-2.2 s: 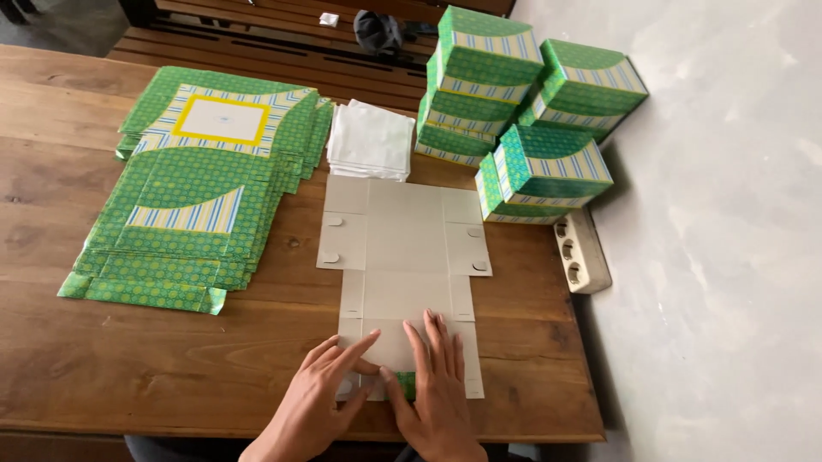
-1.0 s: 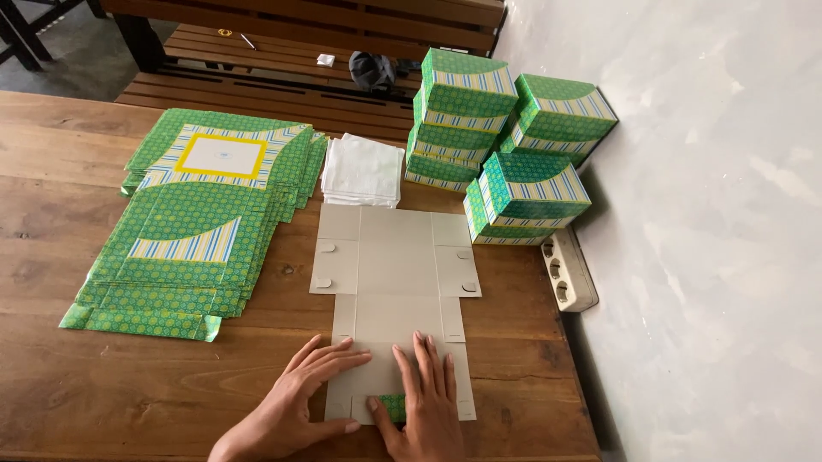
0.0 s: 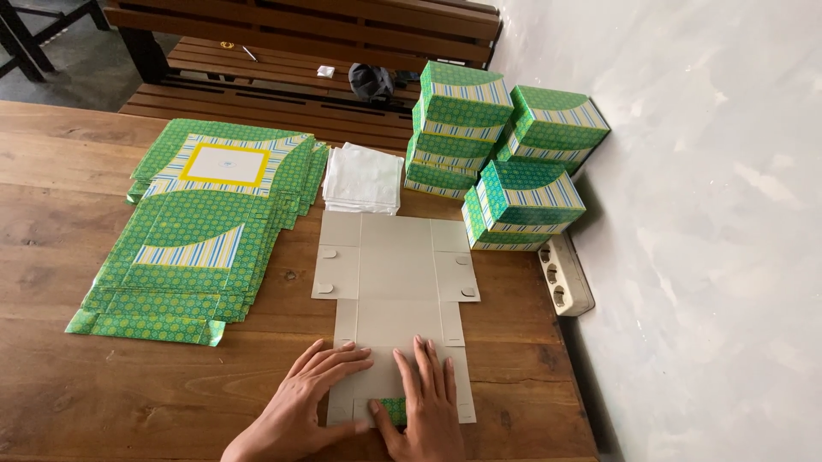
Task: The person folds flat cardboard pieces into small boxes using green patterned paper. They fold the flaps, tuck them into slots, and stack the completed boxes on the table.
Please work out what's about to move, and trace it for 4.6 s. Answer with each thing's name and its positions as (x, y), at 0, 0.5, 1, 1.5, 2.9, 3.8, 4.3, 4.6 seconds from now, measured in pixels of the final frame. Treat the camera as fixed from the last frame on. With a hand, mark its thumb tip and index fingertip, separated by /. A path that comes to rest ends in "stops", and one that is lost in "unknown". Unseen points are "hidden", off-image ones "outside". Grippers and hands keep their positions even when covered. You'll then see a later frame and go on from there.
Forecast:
left hand: (371, 431)/(373, 363) (361, 396)/(371, 361) (368, 437)/(374, 371) (371, 432)/(352, 398) (352, 425)/(371, 422) (411, 442)/(405, 422) (407, 441)/(427, 384) (411, 439)/(438, 357)
right hand: (372, 400)/(397, 348) (371, 401)/(397, 349) (406, 399)/(408, 360) (470, 415)/(467, 413) (469, 398)/(449, 380) (476, 401)/(478, 374) (475, 396)/(471, 378) (456, 401)/(448, 381)

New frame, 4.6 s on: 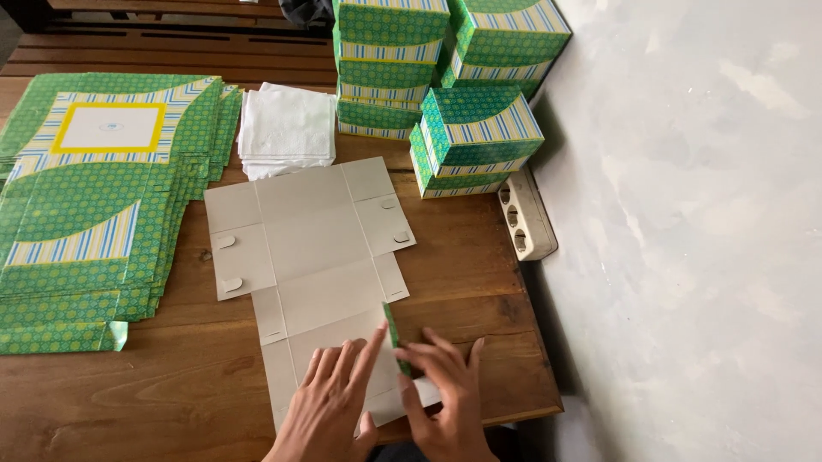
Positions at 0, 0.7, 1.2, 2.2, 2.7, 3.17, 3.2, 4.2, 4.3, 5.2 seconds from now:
flat green patterned cardboard box blank: (326, 280) (324, 287) (320, 295) (320, 296) (323, 293) (320, 295) (321, 294) (322, 291) (324, 290) (312, 301)
left hand: (364, 414)/(383, 328) (400, 393)/(380, 353) (393, 393)/(379, 364) (395, 392)/(378, 363) (396, 389)/(378, 362) (396, 390)/(379, 358) (396, 390)/(379, 358) (397, 387)/(377, 357) (393, 389)/(380, 355) (269, 420)/(270, 382)
right hand: (401, 377)/(394, 354) (407, 387)/(394, 377) (405, 376)/(407, 344) (407, 381)/(425, 325) (393, 352)/(429, 292) (381, 325)/(424, 270) (383, 331)/(424, 274) (387, 331)/(413, 281) (393, 350)/(415, 299) (344, 370)/(331, 326)

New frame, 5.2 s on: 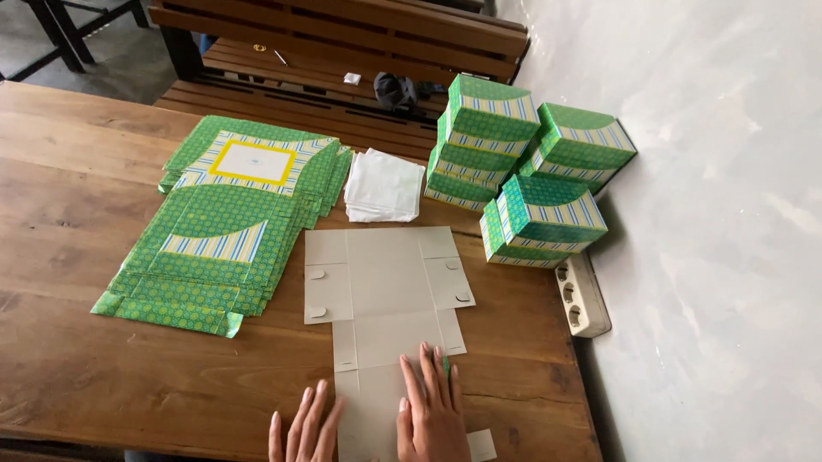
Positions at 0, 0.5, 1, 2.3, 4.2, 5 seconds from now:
left hand: (340, 430)/(344, 396) (382, 440)/(346, 398) (353, 430)/(332, 394) (372, 416)/(374, 388) (359, 453)/(382, 436) (379, 424)/(385, 379)
right hand: (407, 401)/(404, 356) (407, 402)/(405, 357) (409, 402)/(405, 358) (380, 418)/(378, 376) (388, 414)/(385, 378) (386, 456)/(383, 380)

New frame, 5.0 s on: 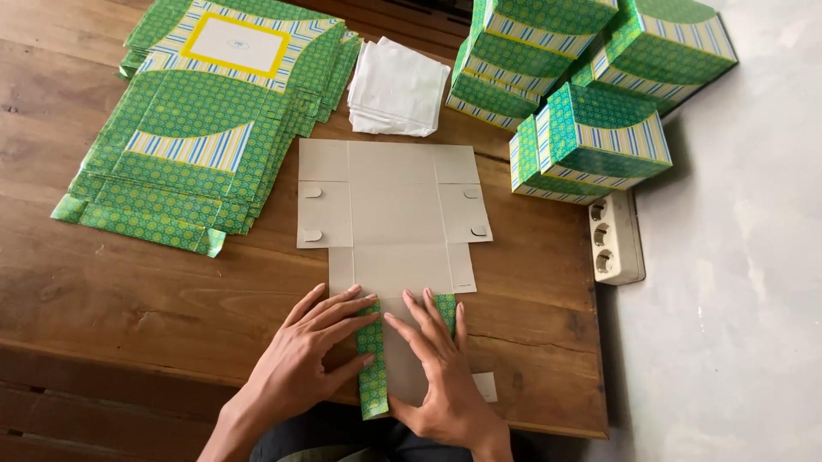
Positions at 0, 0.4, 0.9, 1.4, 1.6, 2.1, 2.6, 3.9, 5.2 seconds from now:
left hand: (376, 360)/(385, 314) (373, 372)/(384, 316) (361, 337)/(368, 290) (367, 335)/(372, 278) (372, 366)/(371, 269) (371, 345)/(370, 270) (362, 313)/(370, 269) (373, 321)/(372, 266) (344, 311)/(340, 260)
right hand: (382, 391)/(382, 316) (370, 395)/(376, 337) (365, 384)/(366, 320) (373, 365)/(370, 321) (372, 368)/(372, 322) (378, 367)/(372, 322) (378, 365)/(374, 321) (365, 377)/(374, 317) (516, 324)/(508, 325)

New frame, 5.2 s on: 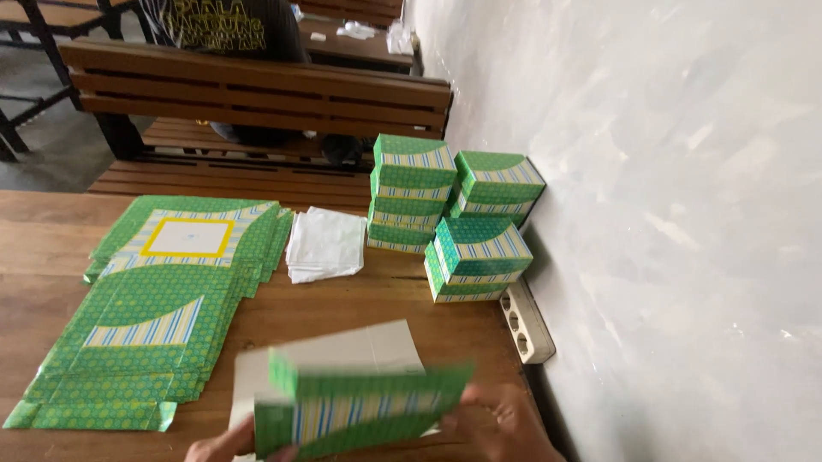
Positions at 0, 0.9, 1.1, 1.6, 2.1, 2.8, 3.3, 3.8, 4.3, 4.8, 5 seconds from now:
flat green patterned cardboard box blank: (347, 398) (350, 384) (352, 373) (353, 360) (353, 364) (352, 367) stops
left hand: (294, 453)/(287, 402) (365, 388)/(364, 336) (389, 388)/(384, 343) (384, 389)/(385, 331) (388, 383)/(379, 331) (376, 360)/(376, 346) (378, 368)/(376, 345) stops
right hand: (440, 418)/(437, 422) (398, 351)/(400, 357) (401, 335)/(413, 352) (392, 337)/(389, 334) (391, 316)/(388, 295) (384, 348)/(388, 296) (384, 353)/(388, 296) (387, 315)/(388, 299) (384, 351)/(388, 297) (384, 338)/(388, 296) (388, 320)/(387, 298)

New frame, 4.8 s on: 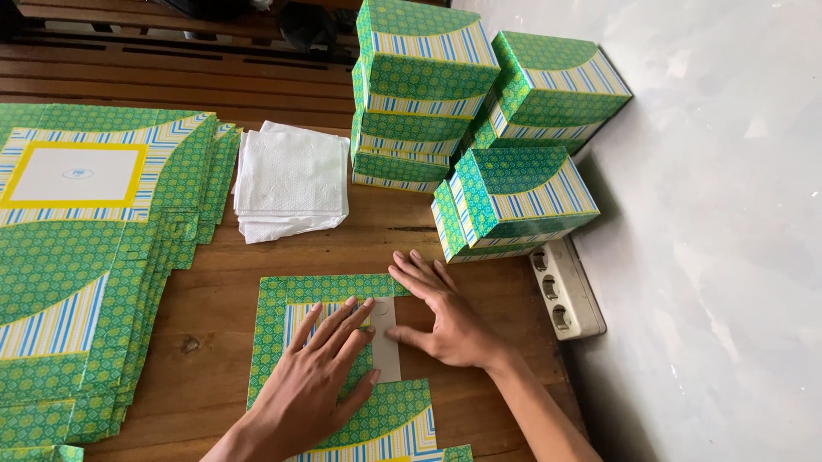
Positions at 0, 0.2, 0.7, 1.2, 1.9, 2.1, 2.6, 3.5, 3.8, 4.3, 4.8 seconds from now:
left hand: (379, 374)/(374, 340) (378, 374)/(373, 340) (379, 374)/(373, 340) (368, 373)/(374, 332) (299, 368)/(280, 275) (303, 369)/(266, 274) (305, 366)/(270, 297) (280, 305)/(264, 272) (268, 344)/(253, 282) (293, 337)/(293, 303) (286, 317)/(277, 297)
right hand: (385, 332)/(387, 265) (389, 303)/(386, 266) (388, 334)/(387, 267) (384, 352)/(382, 270) (395, 353)/(340, 288) (365, 356)/(308, 312) (361, 357)/(309, 319) (344, 359)/(307, 326) (326, 368)/(307, 324) (312, 387)/(297, 337) (307, 398)/(297, 330)

